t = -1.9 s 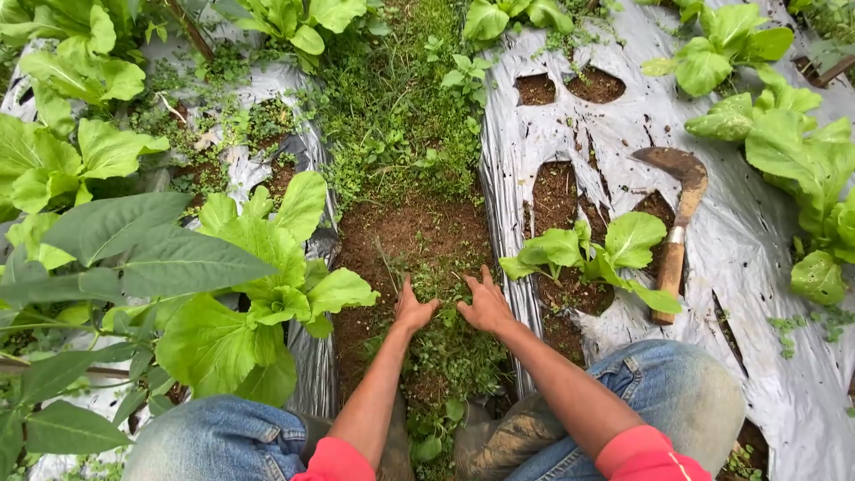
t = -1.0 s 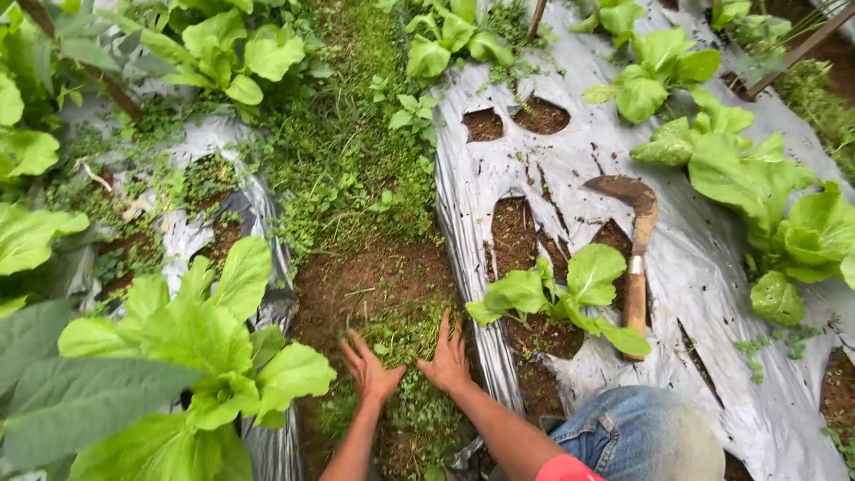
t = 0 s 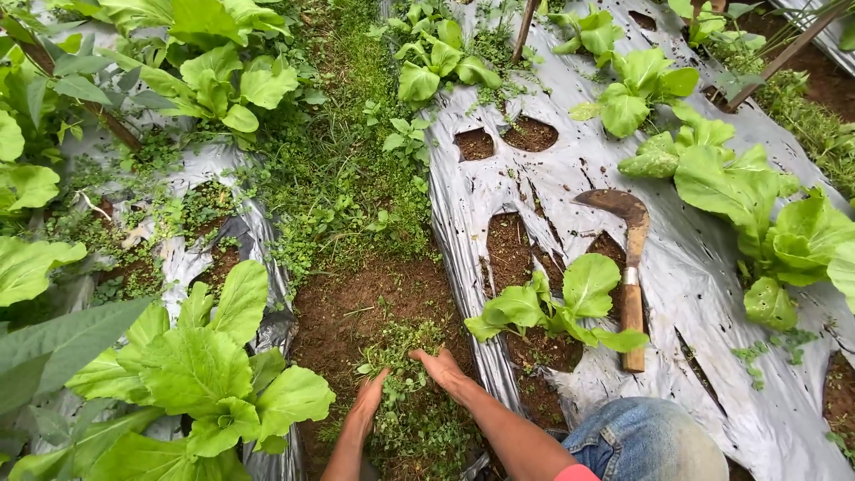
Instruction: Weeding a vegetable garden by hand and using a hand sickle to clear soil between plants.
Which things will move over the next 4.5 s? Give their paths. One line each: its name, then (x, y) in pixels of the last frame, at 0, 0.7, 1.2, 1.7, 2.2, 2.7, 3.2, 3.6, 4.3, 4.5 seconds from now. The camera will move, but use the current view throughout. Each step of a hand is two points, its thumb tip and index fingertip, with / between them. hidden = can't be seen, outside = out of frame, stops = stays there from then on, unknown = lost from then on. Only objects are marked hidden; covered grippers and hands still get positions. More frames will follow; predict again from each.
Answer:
bunch of pulled weeds: (402, 359) (400, 361) (401, 355) (389, 350) (394, 337) (397, 328) (400, 328) (408, 323) (443, 329) (440, 330)
left hand: (388, 366)/(367, 375) (388, 370)/(369, 377) (385, 368)/(372, 374) (382, 365)/(377, 368) (378, 340)/(348, 344) (370, 342)/(374, 348) (387, 344)/(387, 349) (402, 336)/(399, 338) (446, 363)/(413, 333) (445, 379)/(409, 336)
right hand: (408, 355)/(442, 347) (410, 351)/(444, 344) (407, 347)/(436, 350) (396, 354)/(432, 344) (420, 356)/(453, 332) (405, 348)/(452, 323) (410, 343)/(450, 317) (417, 343)/(446, 328) (453, 325)/(480, 325) (449, 330)/(468, 325)

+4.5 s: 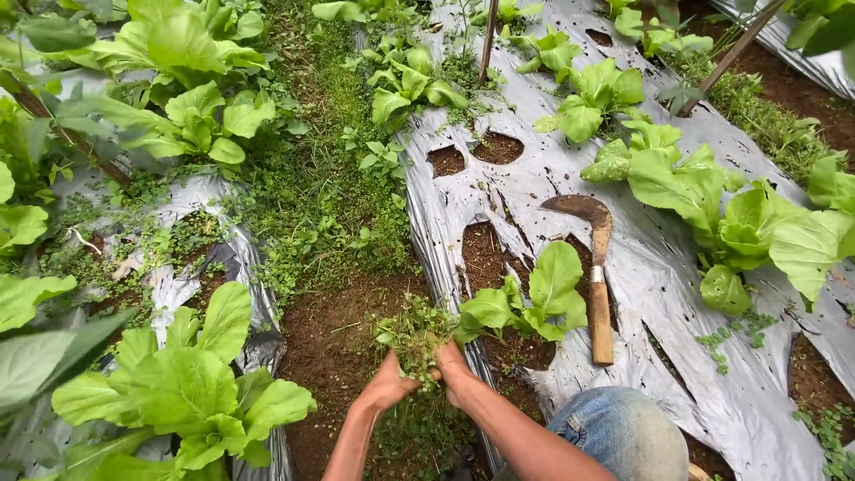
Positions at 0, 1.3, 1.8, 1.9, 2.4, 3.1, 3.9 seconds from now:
bunch of pulled weeds: (417, 338) (402, 356) (420, 337) (421, 332) (415, 336) (387, 349) (396, 347)
left hand: (426, 386)/(391, 347) (403, 385)/(379, 370) (409, 390)/(399, 352) (412, 394)/(405, 347) (445, 386)/(377, 348) (397, 354)/(365, 343) (402, 340)/(359, 341)
right hand: (426, 337)/(447, 332) (394, 357)/(429, 333) (406, 342)/(447, 343) (412, 337)/(448, 321) (420, 347)/(448, 318) (395, 340)/(400, 330) (414, 344)/(439, 331)

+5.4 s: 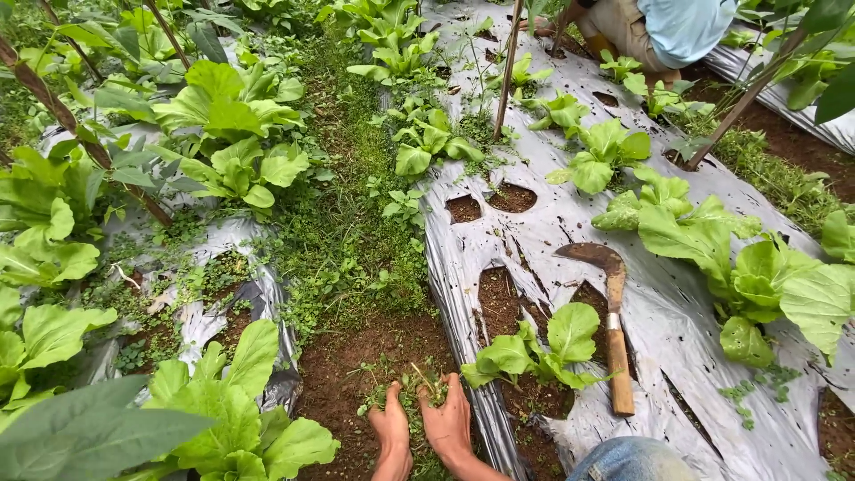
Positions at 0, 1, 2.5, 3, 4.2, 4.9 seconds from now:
left hand: (396, 386)/(377, 408) (397, 391)/(400, 404) (401, 383)/(400, 384) (432, 411)/(410, 394) (430, 392)/(400, 383) (420, 390)/(394, 382)
right hand: (420, 390)/(437, 383) (429, 388)/(444, 392) (419, 374)/(442, 385) (439, 387)/(445, 403) (434, 372)/(437, 388) (431, 382)/(425, 379)

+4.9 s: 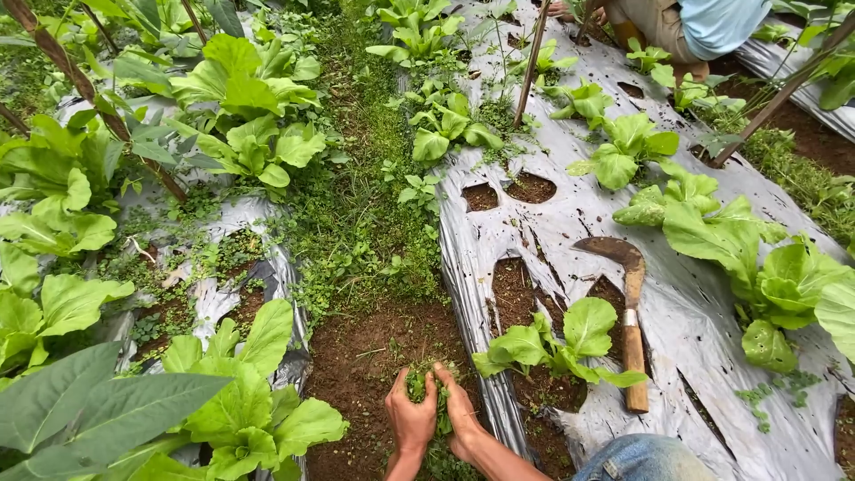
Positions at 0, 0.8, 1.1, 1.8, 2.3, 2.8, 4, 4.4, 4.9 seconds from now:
bunch of pulled weeds: (427, 390) (425, 382) (431, 386) (440, 382) (440, 385) (434, 398) (429, 469) (429, 469) (410, 438)
left hand: (431, 376)/(405, 367) (411, 365)/(414, 378) (421, 373)/(400, 365) (458, 394)/(439, 372) (450, 378)/(442, 388) (426, 376)/(409, 376) outside/(392, 444) outside/(388, 437) (413, 415)/(398, 425)
right hand: (444, 369)/(437, 366) (455, 354)/(451, 352) (455, 354)/(452, 377) (458, 376)/(452, 403) (460, 377)/(443, 393) (457, 385)/(450, 385) (425, 417)/(426, 385) (422, 419)/(412, 384) (424, 458)/(429, 433)

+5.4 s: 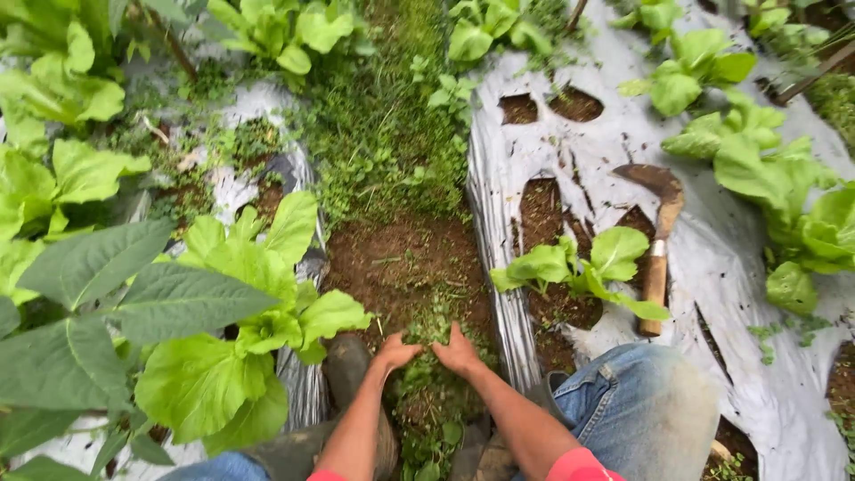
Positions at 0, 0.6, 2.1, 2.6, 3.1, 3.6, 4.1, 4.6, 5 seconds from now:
bunch of pulled weeds: (430, 334) (400, 325) (409, 315) (417, 300) (437, 342) stops
left hand: (425, 347)/(410, 335) (392, 304)/(376, 309) (405, 299)/(399, 301) (381, 285)/(369, 305) (441, 260)/(440, 255) (466, 211)/(460, 189) (430, 238)/(428, 239) (443, 217)/(441, 222) (464, 225)/(459, 211)
right hand: (432, 342)/(454, 322) (430, 310)/(424, 319) (412, 335)/(430, 322) (417, 319)/(430, 329) (475, 283)/(458, 261) (495, 239)/(488, 229) (490, 236)/(484, 222) (487, 242)/(481, 227) (484, 242)/(477, 228)

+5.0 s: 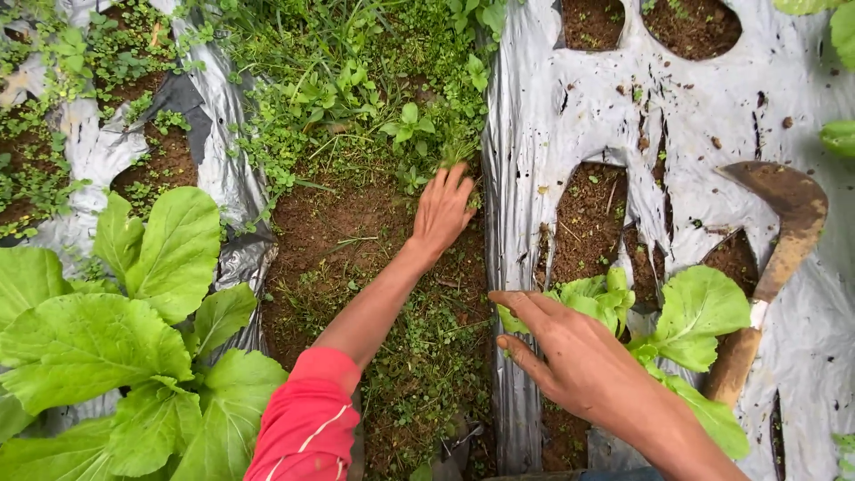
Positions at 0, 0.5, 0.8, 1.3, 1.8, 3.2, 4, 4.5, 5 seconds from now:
hand sickle with wooden handle: (763, 301) (763, 301) (763, 301) (763, 301) (763, 301) (396, 195) (416, 183) (408, 192) (398, 207)
left hand: (470, 205)/(465, 186) (434, 169)/(428, 159) (446, 164)/(480, 114) (451, 122)/(457, 122) (417, 334)/(435, 284) (365, 374)/(338, 309) (369, 368)/(336, 307) (378, 364)/(342, 311) (373, 366)/(343, 312)
right hand: (498, 341)/(489, 295) (499, 343)/(489, 295) (491, 349)/(480, 301) (501, 341)/(491, 294) (764, 269)/(806, 258) (371, 199)/(378, 197) (391, 188)/(401, 184) (389, 207)/(399, 198) (385, 227)/(392, 217)

